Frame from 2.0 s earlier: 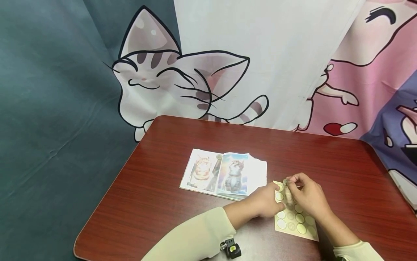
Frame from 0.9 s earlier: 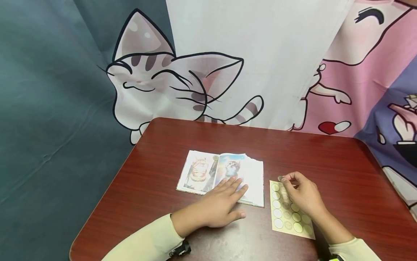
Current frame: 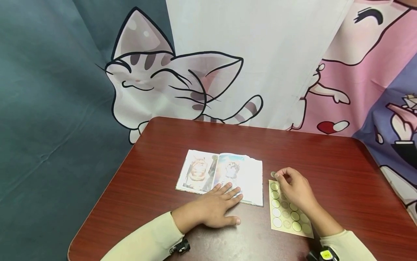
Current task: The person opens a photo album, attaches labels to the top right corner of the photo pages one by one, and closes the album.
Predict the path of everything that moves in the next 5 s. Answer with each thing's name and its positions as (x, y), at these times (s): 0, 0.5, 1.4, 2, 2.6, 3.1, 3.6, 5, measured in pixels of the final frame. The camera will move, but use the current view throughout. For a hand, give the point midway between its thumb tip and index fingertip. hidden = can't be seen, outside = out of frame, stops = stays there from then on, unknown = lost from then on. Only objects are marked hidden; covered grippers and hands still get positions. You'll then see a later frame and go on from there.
round gold sticker label: (274, 174) (269, 172) (263, 166) (259, 163) (255, 160) (252, 159) (249, 159) (242, 158)
right hand: (278, 176) (274, 172) (267, 166) (261, 163) (258, 162) (255, 160) (252, 159) (243, 160)

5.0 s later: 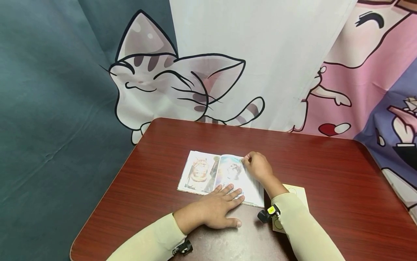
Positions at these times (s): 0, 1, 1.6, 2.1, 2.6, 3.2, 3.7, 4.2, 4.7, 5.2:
right hand: (245, 161) (247, 164) (252, 169) (258, 173) (264, 180) (265, 187) stops

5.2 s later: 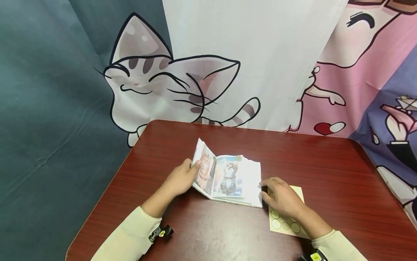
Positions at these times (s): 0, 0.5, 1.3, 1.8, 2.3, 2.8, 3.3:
small photo album: (224, 178) (231, 179) (237, 179) (244, 180) stops
left hand: (196, 167) (215, 174) (227, 183) (235, 187) (237, 190) stops
right hand: (261, 190) (257, 192) (260, 183) (264, 178) (245, 187) (242, 191) (243, 191)

